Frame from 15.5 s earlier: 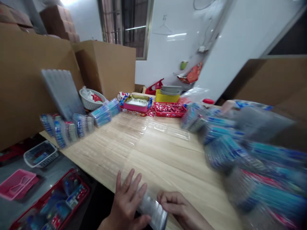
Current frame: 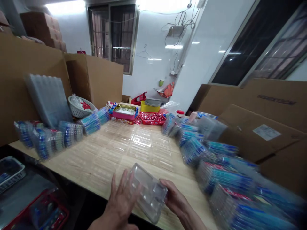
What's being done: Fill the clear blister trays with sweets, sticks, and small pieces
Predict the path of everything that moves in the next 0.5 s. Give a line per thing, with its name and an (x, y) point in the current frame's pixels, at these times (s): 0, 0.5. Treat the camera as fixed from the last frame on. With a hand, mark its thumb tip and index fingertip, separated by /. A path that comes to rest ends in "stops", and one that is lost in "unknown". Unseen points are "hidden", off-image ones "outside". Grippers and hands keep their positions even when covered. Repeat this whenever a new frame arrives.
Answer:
stack of clear blister trays: (147, 192) (131, 188)
left hand: (139, 216)/(140, 184) (139, 197)/(125, 163)
right hand: (160, 181)/(162, 187) (149, 181)/(146, 183)

